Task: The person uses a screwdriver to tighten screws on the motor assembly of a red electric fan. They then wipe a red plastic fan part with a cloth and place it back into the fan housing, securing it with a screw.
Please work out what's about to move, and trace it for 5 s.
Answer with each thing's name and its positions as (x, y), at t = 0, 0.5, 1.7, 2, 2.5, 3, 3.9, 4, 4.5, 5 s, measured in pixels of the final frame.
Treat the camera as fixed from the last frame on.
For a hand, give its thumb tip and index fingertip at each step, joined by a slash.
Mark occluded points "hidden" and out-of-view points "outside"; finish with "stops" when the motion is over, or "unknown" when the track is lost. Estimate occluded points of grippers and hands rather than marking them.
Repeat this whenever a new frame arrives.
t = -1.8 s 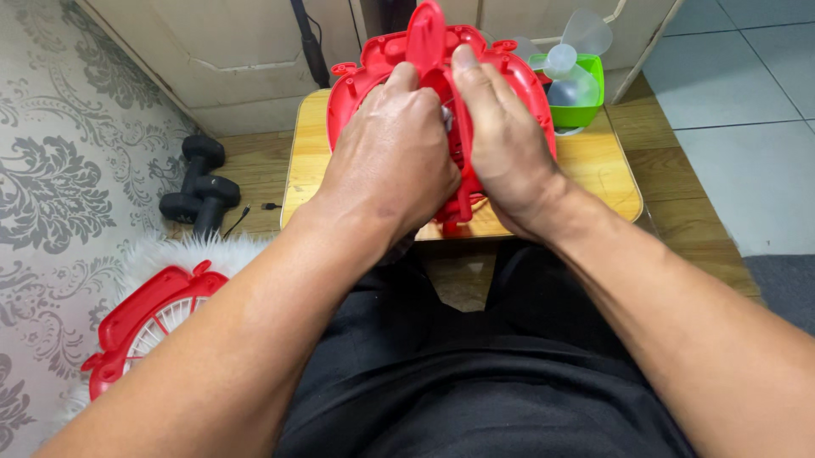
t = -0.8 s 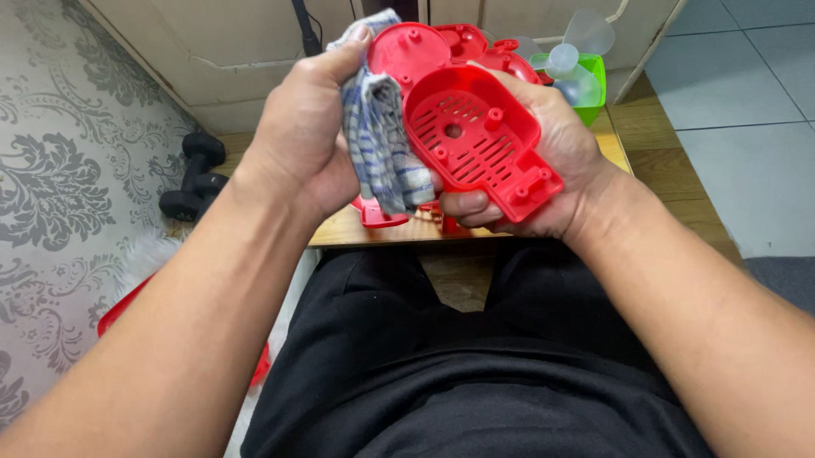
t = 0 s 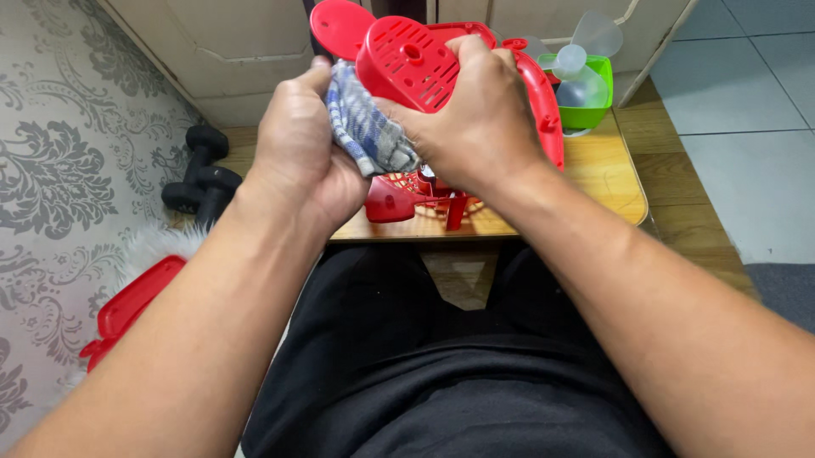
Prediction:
red plastic motor cover: (401, 61) (383, 84) (530, 83) (496, 104) (450, 99) (449, 119) (447, 146) (448, 147) stops
blue checked cloth: (365, 125) (329, 64) (326, 158) (324, 152) (320, 138) stops
left hand: (329, 59)/(376, 47) (285, 3)/(287, 11) (302, 110)/(303, 119) (362, 122)/(326, 103) (436, 173)/(397, 61) (429, 162)/(415, 75) (431, 182)/(435, 123) (431, 184)/(430, 133) (430, 187)/(422, 142) (427, 186)/(421, 145)
right hand: (371, 105)/(437, 51) (381, 61)/(395, 54) (531, 40)/(531, 39) (495, 67)/(502, 83) (423, 107)/(477, 78) (465, 168)/(464, 87) (464, 189)/(460, 120) (463, 190)/(457, 120) stops

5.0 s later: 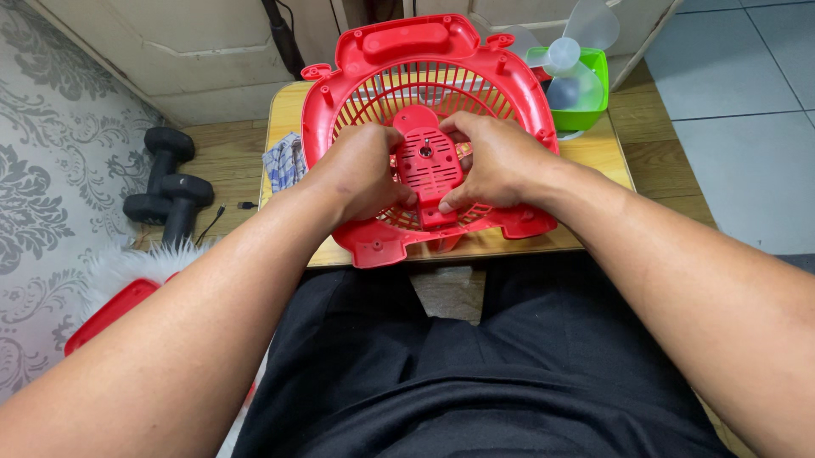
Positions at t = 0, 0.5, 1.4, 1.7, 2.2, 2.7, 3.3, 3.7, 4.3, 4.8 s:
left hand: (408, 203)/(401, 155) (410, 204)/(402, 165) (414, 203)/(413, 150) (413, 205)/(409, 151) (409, 188)/(404, 148) (410, 203)/(404, 146) (405, 208)/(400, 154) (412, 201)/(403, 134) (412, 204)/(392, 141) (414, 206)/(393, 143)
right hand: (446, 214)/(441, 133) (448, 212)/(443, 128) (451, 212)/(434, 126) (452, 214)/(434, 128) (434, 207)/(436, 128) (442, 192)/(437, 126) (438, 196)/(427, 149) (568, 94)/(574, 65) (579, 133)/(573, 127) (567, 131)/(549, 117)

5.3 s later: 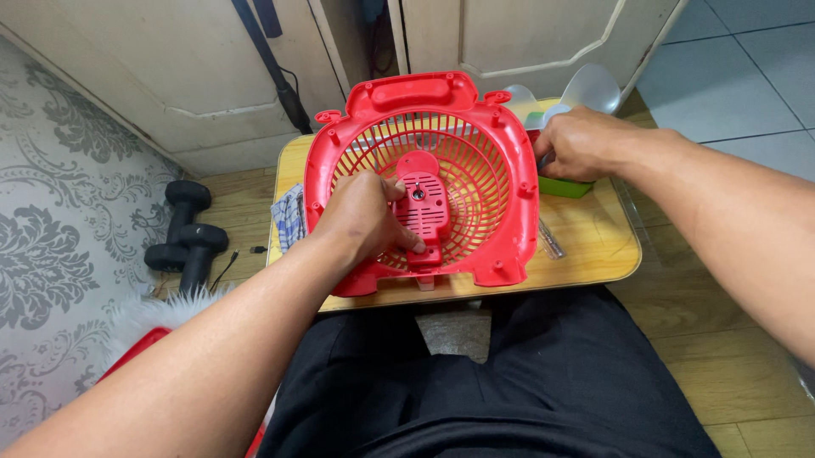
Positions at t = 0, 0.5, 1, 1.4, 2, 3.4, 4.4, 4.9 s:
clear-handled screwdriver: (550, 238) (550, 238) (550, 238) (550, 238) (550, 238) (550, 238) (491, 127) (460, 154)
small metal screw: hidden hidden (450, 187) (443, 197) (439, 205) hidden hidden hidden
left hand: (415, 250)/(394, 194) (417, 249)/(393, 190) (423, 244)/(401, 206) (425, 241)/(400, 194) (425, 240)/(400, 191) (423, 239)/(396, 193) (440, 314)/(434, 212) (429, 291)/(434, 216)
right hand: (550, 172)/(531, 166) (541, 160)/(537, 155) (459, 176)/(458, 175) (445, 190)/(446, 181) (441, 203)/(442, 194) (554, 150)/(555, 144) (489, 131)/(491, 123) (462, 162)/(463, 147)

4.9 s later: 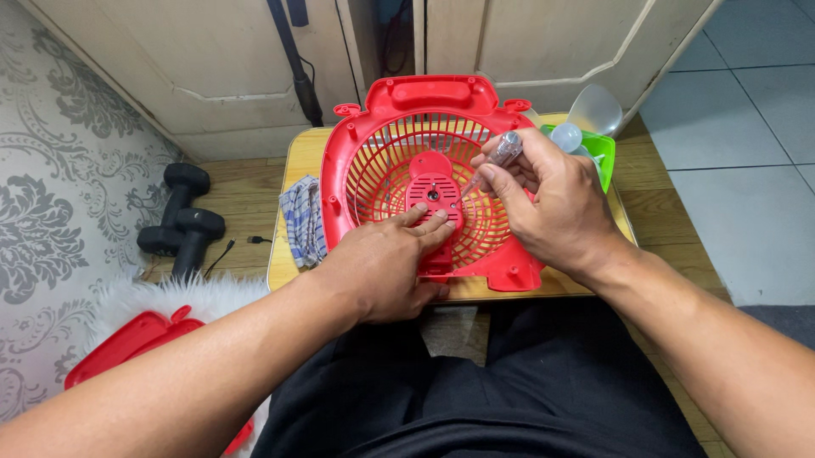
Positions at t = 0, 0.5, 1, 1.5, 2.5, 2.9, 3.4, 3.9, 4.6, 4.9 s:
clear-handled screwdriver: (494, 160) (480, 162) (454, 158) hidden hidden (443, 192) hidden hidden hidden hidden
right hand: (489, 168)/(490, 153) (468, 180)/(472, 162) (437, 175)/(466, 163) (444, 185)/(453, 164) (439, 171)/(465, 159) (447, 178)/(469, 153) (463, 191)/(469, 173) (464, 181)/(459, 161) (457, 178)/(469, 164) (461, 188)/(452, 167)

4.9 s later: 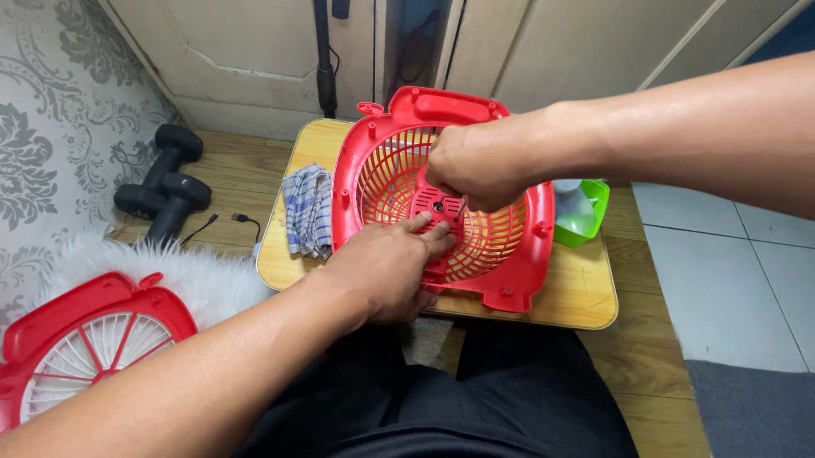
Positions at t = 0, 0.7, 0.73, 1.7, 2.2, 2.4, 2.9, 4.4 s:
right hand: (475, 210)/(470, 189) (464, 183)/(470, 180) (470, 185)/(475, 181) (485, 225)/(500, 191) (451, 200)/(470, 179) (468, 196)/(454, 197) (486, 211)/(494, 203) (475, 202)/(482, 190)

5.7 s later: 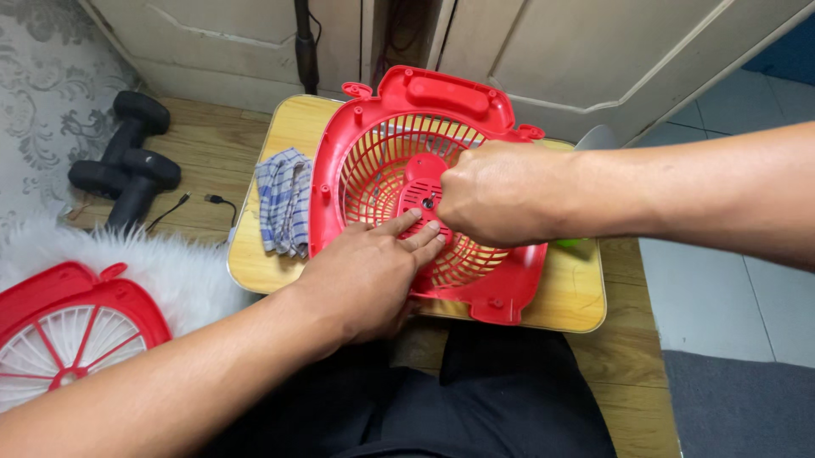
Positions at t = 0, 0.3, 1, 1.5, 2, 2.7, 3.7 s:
red plastic motor cover: (423, 201) (423, 194) (425, 201) (438, 204) (453, 192) (445, 185) (432, 207)
red fan housing with grille: (429, 193) (429, 193) (429, 193) (429, 193) (437, 182) (419, 177) (427, 188)
clear-handled screwdriver: hidden hidden hidden (512, 162) (564, 227) (571, 269) (531, 291)
left hand: (415, 306)/(443, 231) (408, 294)/(441, 232) (411, 303)/(446, 231) (463, 306)/(435, 235) (483, 231)/(417, 192) (461, 229)/(407, 187) (433, 257)/(384, 213)
right hand: (480, 222)/(487, 216) (476, 225)/(483, 221) (482, 218)/(486, 209) (517, 170)/(524, 163) (565, 230)/(567, 232) (577, 285)/(584, 265) (551, 211)/(554, 203)

